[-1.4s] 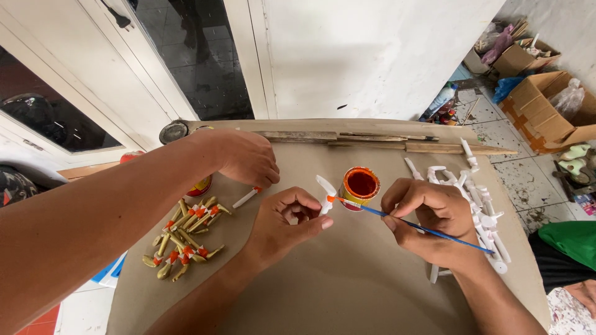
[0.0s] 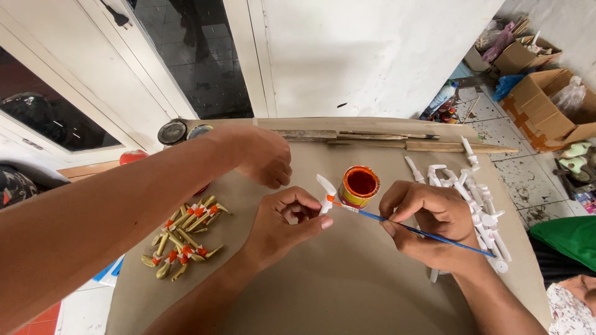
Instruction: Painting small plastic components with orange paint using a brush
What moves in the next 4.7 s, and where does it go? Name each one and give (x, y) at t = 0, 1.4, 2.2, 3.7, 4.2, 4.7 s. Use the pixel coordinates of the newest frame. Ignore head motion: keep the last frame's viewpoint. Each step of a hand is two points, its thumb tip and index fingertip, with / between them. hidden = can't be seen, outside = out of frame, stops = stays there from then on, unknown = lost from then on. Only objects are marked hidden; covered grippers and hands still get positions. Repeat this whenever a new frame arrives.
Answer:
white plastic figurine leg: (329, 197) (329, 198) (328, 197) (328, 198) (329, 190) (313, 193)
thin blue paintbrush: (413, 229) (411, 230) (411, 230) (413, 234) (424, 239) (431, 242)
left hand: (328, 221)/(319, 213) (327, 223)/(319, 213) (328, 223)/(320, 213) (327, 223)/(321, 212) (326, 213)/(329, 200) (329, 215)/(308, 216)
right hand: (382, 223)/(397, 227) (383, 224)/(395, 227) (382, 224)/(395, 226) (381, 227)/(393, 229) (392, 230)/(410, 228) (401, 235)/(416, 234)

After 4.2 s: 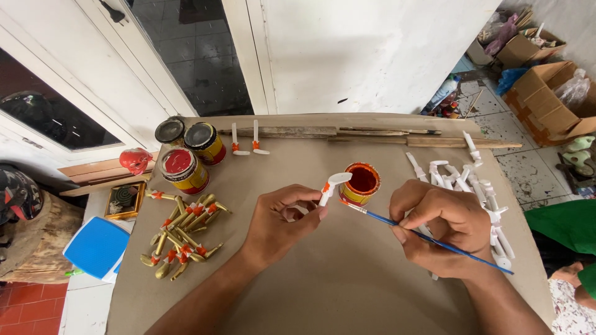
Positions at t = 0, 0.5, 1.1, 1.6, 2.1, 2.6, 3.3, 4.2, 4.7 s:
white plastic figurine leg: (329, 188) (312, 191) (327, 191) (330, 193) (331, 194) (331, 194) (331, 193) (332, 194) (327, 196)
thin blue paintbrush: (426, 237) (433, 241) (420, 237) (414, 237) (412, 234) (415, 233) (417, 234) (424, 237) (421, 239)
left hand: (326, 211)/(328, 198) (328, 213)/(308, 215) (329, 217)/(321, 215) (329, 220)/(323, 216) (330, 222)/(324, 218) (331, 220)/(324, 218) (331, 220)/(322, 219) (332, 223)/(318, 214) (334, 224)/(323, 214)
right hand: (393, 229)/(412, 226) (402, 234)/(417, 233) (385, 226)/(391, 222) (381, 225)/(391, 225) (380, 222)/(388, 221) (384, 221)/(390, 222) (385, 224)/(392, 222) (391, 226)/(399, 225) (387, 227)/(399, 227)

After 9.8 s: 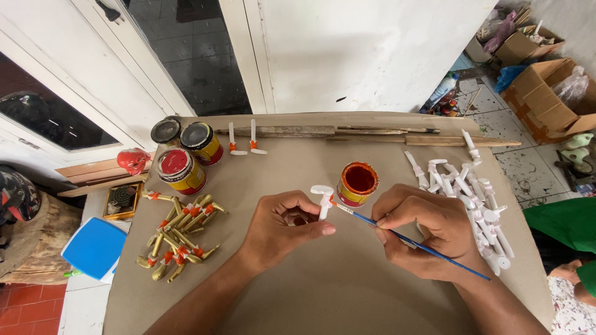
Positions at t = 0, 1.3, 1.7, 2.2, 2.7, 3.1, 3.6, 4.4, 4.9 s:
left hand: (333, 230)/(319, 223) (333, 229)/(316, 223) (331, 227)/(318, 220) (327, 221)/(326, 213) (324, 216)/(333, 214) (325, 218)/(332, 218) (324, 218)/(335, 215) (324, 220)/(325, 222) (327, 221)/(327, 220)

